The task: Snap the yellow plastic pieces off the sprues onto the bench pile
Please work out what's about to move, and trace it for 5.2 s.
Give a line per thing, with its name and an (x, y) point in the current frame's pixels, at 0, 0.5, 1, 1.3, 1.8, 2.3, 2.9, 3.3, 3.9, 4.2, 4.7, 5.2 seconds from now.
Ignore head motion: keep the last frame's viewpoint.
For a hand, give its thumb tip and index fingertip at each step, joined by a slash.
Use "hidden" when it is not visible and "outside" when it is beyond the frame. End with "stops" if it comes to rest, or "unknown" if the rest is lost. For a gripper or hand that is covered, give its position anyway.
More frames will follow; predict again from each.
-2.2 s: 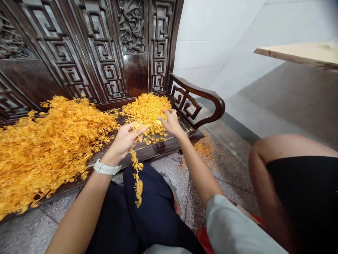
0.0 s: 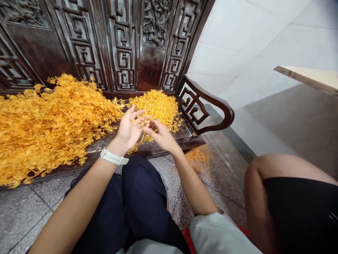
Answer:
yellow plastic sprue with flower pieces: (139, 127) (127, 116) (138, 135) (155, 143) (149, 137) (156, 146) (162, 151) (160, 145) (168, 154) (172, 156) (171, 155) (148, 172)
left hand: (135, 103)/(144, 112) (132, 107)/(121, 102) (150, 127)/(139, 110) (147, 122)/(139, 107) (159, 131)/(157, 133) (168, 129)/(158, 126) (165, 119)/(161, 125) (168, 116)/(160, 129) (166, 109)/(157, 125) (162, 100)/(160, 106) (171, 123)/(165, 122) (181, 137)/(165, 143)
right hand: (146, 129)/(145, 127) (163, 127)/(165, 128) (174, 113)/(175, 113) (172, 109)/(170, 111) (173, 111)/(164, 122) (168, 113)/(161, 123) (171, 115)/(165, 123) (169, 114)/(162, 125) (178, 114)/(174, 130) (188, 118)/(184, 133) (182, 121)/(178, 131) (174, 117)/(170, 131)

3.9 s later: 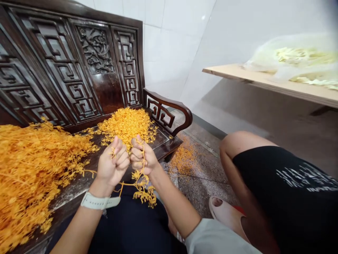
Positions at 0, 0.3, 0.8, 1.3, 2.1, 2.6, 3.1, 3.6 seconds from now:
yellow plastic sprue with flower pieces: (135, 180) (138, 182) (142, 177) (116, 213) (96, 204) (89, 210) (107, 164) (114, 168)
left hand: (119, 134)/(116, 153) (115, 125)/(117, 130) (134, 143)/(130, 143) (139, 159)/(130, 168) (123, 177)/(119, 180) (102, 146)/(98, 159) (108, 143)/(103, 147) (117, 154)/(113, 160)
right hand: (133, 135)/(138, 150) (143, 136)/(145, 150) (142, 139)/(143, 147) (129, 139)/(134, 151) (130, 137)/(135, 149) (137, 119)/(138, 120) (107, 153)/(114, 158) (122, 140)/(125, 152)

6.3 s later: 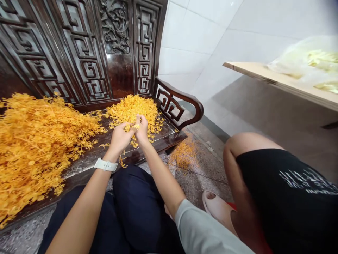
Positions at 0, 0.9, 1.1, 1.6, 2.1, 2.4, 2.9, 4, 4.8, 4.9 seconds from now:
yellow plastic sprue with flower pieces: (128, 138) (127, 143) (126, 148) (84, 142) (114, 147) (119, 144) (124, 152) (119, 135) (120, 115) (120, 113)
left hand: (139, 130)/(135, 128) (132, 117)/(131, 130) (122, 113)/(123, 132) (72, 107)/(79, 120) (114, 116)/(127, 117) (127, 130)/(130, 117) (130, 138)/(126, 119) (127, 119)/(128, 116) unknown
right hand: (136, 114)/(137, 121) (130, 110)/(135, 119) (131, 114)/(136, 120) (152, 114)/(154, 119) (146, 112)/(142, 110) (140, 115)/(141, 111) (138, 114)/(134, 112) (136, 108)/(138, 111) (142, 159)/(151, 160) (144, 144)/(146, 145)

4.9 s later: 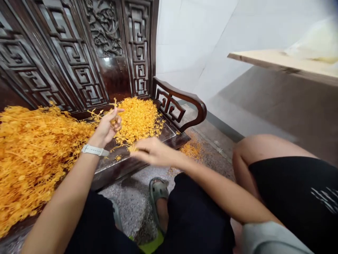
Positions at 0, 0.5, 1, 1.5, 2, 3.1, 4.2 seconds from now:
yellow plastic sprue with flower pieces: (110, 121) (136, 136) (142, 150) (144, 140) (141, 161) (130, 160) (103, 154)
left hand: (117, 106)/(122, 112) (134, 104)/(147, 112) (151, 112)/(153, 123) (151, 121)/(145, 125) (154, 134)/(151, 139) (137, 134)/(134, 143) (98, 112)/(100, 123)
right hand: (132, 157)/(136, 157) (163, 119)/(162, 109) (142, 123)/(146, 125) (147, 123)/(151, 122) (160, 136)/(160, 136) (138, 122)/(136, 134) (149, 116)/(149, 111)

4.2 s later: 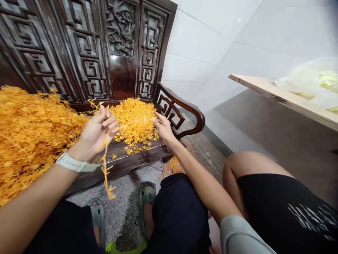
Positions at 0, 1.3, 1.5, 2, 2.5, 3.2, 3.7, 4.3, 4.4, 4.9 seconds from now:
yellow plastic sprue with flower pieces: (105, 148) (140, 118) (146, 115) (229, 166) hidden hidden hidden hidden hidden hidden
yellow plastic sprue with flower pieces: hidden hidden hidden hidden hidden hidden (69, 138) (76, 138) (73, 137) (66, 144)
left hand: (105, 106)/(108, 117) (109, 122)/(105, 116) (107, 117)/(105, 116) (117, 159)/(115, 156) (131, 147)/(132, 140) (70, 135)/(49, 116) (62, 139)/(37, 125) (82, 140)/(63, 119) (76, 135)/(50, 117) (66, 132)/(41, 113)
right hand: (152, 117)/(153, 113) (160, 115)/(161, 115) (171, 118)/(173, 114) (215, 151)/(212, 151) (154, 184)/(152, 185) (68, 145)/(66, 141) (76, 126)/(77, 131) (80, 131)/(83, 138) (77, 129)/(80, 138) (78, 154)/(80, 161)

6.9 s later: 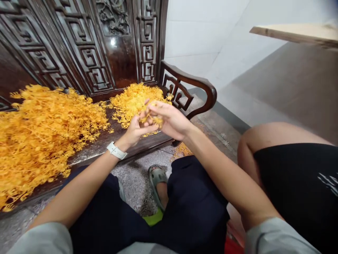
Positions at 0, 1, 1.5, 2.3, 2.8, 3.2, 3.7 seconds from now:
yellow plastic sprue with flower pieces: (152, 115) (126, 122) (104, 106) (121, 96) (119, 102) (113, 100) (100, 99)
left hand: (158, 127)/(154, 111) (125, 99)/(120, 104) (94, 89)/(100, 96) (131, 96)/(133, 93) (126, 103)/(129, 100) (126, 105)/(127, 104) (100, 100)/(102, 98)
right hand: (144, 108)/(147, 114) (130, 151)/(134, 158) (137, 96)/(134, 99) (142, 99)/(136, 107) (127, 105)/(132, 114) (112, 129)/(115, 132) (139, 86)/(137, 90)

